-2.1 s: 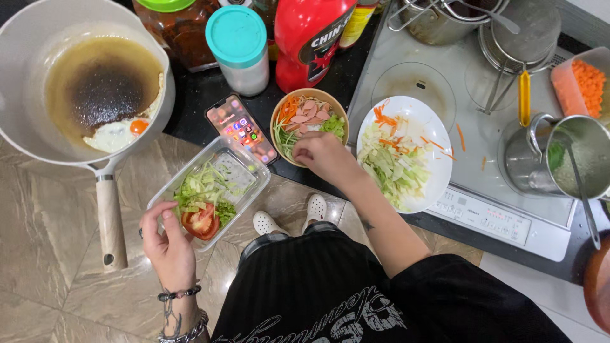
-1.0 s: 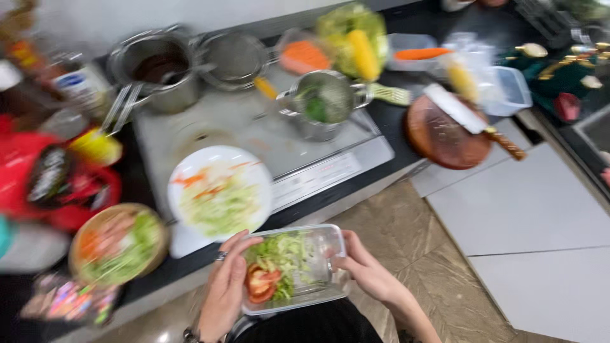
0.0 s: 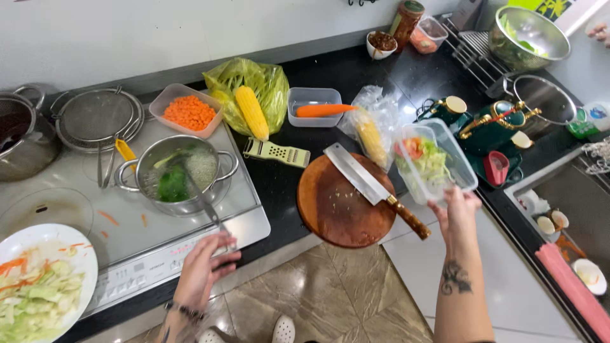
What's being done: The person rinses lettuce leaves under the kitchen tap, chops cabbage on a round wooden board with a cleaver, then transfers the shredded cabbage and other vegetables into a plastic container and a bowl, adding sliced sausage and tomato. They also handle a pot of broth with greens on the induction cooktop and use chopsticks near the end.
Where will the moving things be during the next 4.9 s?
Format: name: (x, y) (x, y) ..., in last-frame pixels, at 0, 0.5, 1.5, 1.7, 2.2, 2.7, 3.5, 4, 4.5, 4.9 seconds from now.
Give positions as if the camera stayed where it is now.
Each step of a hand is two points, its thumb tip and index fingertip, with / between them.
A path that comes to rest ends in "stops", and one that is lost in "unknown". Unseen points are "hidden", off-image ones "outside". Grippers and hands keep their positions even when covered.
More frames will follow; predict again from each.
clear plastic container with lettuce and tomato: (434, 164) (386, 84) (340, 87) stops
metal ladle: (202, 197) (202, 197) (194, 171) (188, 181) (193, 183) (219, 173) (226, 162) (201, 184) (192, 172) (207, 182)
bunch of cooked bok choy: (173, 183) (173, 183) (173, 183) (173, 183) (171, 188) (172, 185) (179, 169) (173, 189) (178, 186) (184, 189)
left hand: (212, 240)/(223, 236) (162, 332)/(172, 323) (103, 331)/(122, 321) (96, 325)/(116, 317) (119, 298)/(134, 292) (178, 281)/(181, 264) (179, 291)/(186, 268) (167, 282)/(169, 270) (166, 286)/(165, 275) (167, 298)/(166, 284)
right hand: (452, 183)/(462, 185) (387, 85)/(397, 82) (209, 168)/(198, 162) (199, 180)/(187, 173) (218, 173)/(214, 174) (242, 155)/(235, 162) (252, 150)/(244, 153) (224, 192)/(213, 185) (209, 178)/(196, 169) (225, 185)/(217, 182)

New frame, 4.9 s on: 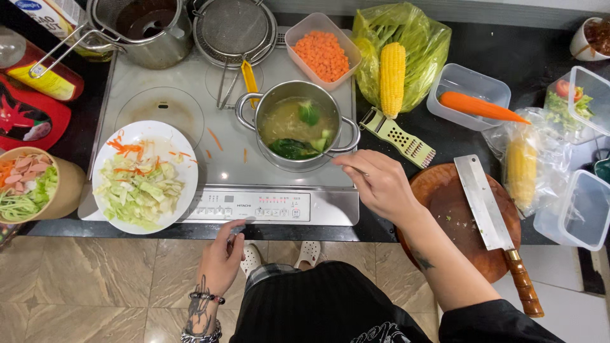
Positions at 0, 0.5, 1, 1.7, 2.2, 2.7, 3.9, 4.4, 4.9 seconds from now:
metal ladle: (329, 155) (328, 153) (347, 130) (359, 119) (336, 125) (339, 137) (329, 129) (322, 142) (343, 137)
bunch of cooked bok choy: (295, 146) (289, 147) (285, 137) (297, 123) (299, 141) (299, 142) (293, 152) (279, 146) (281, 143)
right hand: (346, 167)/(339, 160) (359, 151)/(349, 151) (391, 112)/(373, 120) (397, 113)/(381, 112) (349, 146)/(339, 136) (359, 148)/(350, 141) (345, 152)/(341, 145) (355, 139)/(343, 140) (385, 115)/(366, 125)

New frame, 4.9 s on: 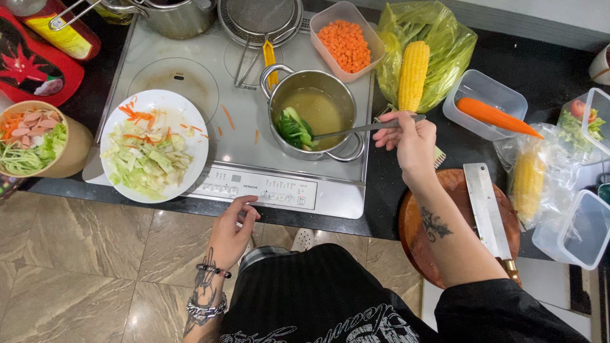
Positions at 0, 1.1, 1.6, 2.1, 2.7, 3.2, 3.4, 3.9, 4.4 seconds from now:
metal ladle: (357, 130) (324, 167) (339, 156) (373, 130) (352, 148) (343, 155) (343, 162) (481, 264) (483, 262)
bunch of cooked bok choy: (295, 129) (297, 126) (299, 129) (309, 104) (310, 106) (307, 109) (307, 120) (446, 186) (462, 225)
left hand: (254, 212)/(256, 199) (246, 215)/(248, 202) (249, 217)/(252, 203) (249, 211)/(253, 197) (245, 196)/(251, 186) (241, 199)/(248, 189) (243, 198)/(251, 190) (270, 203)/(278, 198) (293, 214)/(300, 210)
right hand: (403, 112)/(381, 121) (337, 181)/(333, 171) (365, 163)/(354, 156) (424, 136)/(399, 133) (393, 171)/(375, 161) (378, 178)/(362, 168) (382, 181)/(365, 171) (537, 333)/(512, 302) (464, 298)/(474, 287)

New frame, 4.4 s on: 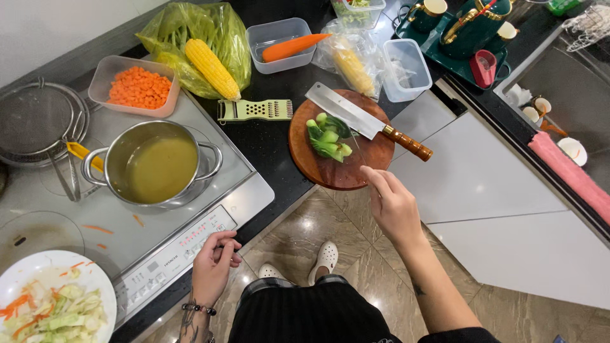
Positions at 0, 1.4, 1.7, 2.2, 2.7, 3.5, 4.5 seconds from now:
metal ladle: (356, 148) (183, 171) (182, 176) (187, 175) (193, 175) (173, 182) (115, 226)
small piece of cooked greens: hidden (155, 163) (149, 165) (148, 163) (153, 162) (112, 186) hidden
left hand: (231, 243)/(235, 235) (209, 279)/(210, 268) (181, 272)/(169, 263) (154, 181)/(145, 178) (145, 176)/(141, 179) (88, 158)/(77, 158) outside
right hand: (370, 181)/(366, 168) (242, 169)/(229, 165) (242, 172)/(230, 172) (261, 162)/(245, 167) (259, 164)/(244, 169) (224, 180)/(217, 177) (263, 160)/(276, 156)

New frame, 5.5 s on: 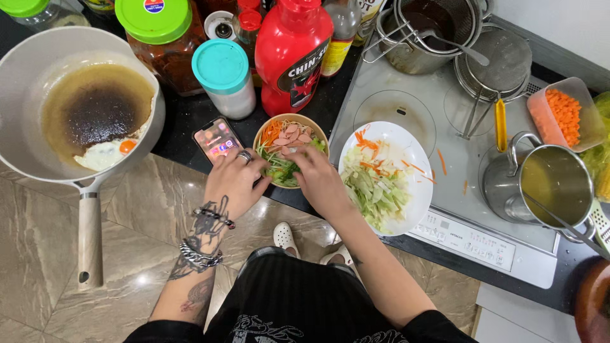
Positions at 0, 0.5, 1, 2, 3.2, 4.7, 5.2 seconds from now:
small piece of cooked greens: (282, 169) (304, 167) (310, 166) (305, 168) hidden hidden hidden
left hand: (269, 179)/(264, 168) (287, 182)/(286, 178) (293, 185)/(293, 182) (289, 185)/(291, 171) (473, 265)/(482, 261) outside outside
right hand: (298, 178)/(290, 158) (316, 168)/(313, 158) (323, 181)/(324, 154) (322, 191)/(316, 173) (529, 298)/(533, 296) outside outside

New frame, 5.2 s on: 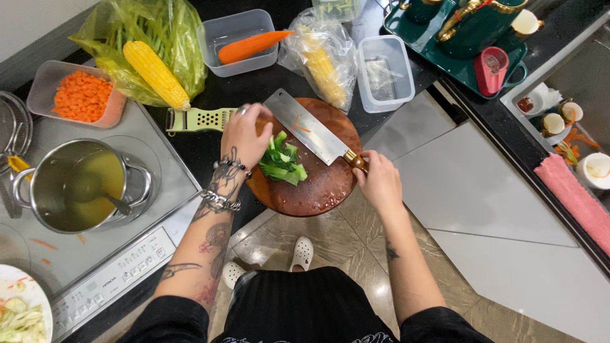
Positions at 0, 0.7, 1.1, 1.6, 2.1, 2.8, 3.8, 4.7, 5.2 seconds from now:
cleaver with wooden handle: (326, 142) (343, 147) (341, 152) (341, 145) (328, 144) (311, 122) stops
left hand: (272, 122)/(269, 115) (266, 135)/(262, 121) (270, 134)/(270, 117) (271, 137)/(265, 118) (262, 164)/(258, 163) (255, 151)/(252, 134) (286, 140)/(276, 126) (270, 128)/(255, 112) (297, 121)/(254, 96)
right hand: (357, 169)/(365, 155) (378, 177)/(374, 158) (380, 179)/(374, 158) (370, 182)/(375, 166) (354, 178)/(364, 167) (337, 59)/(339, 50) outside outside outside

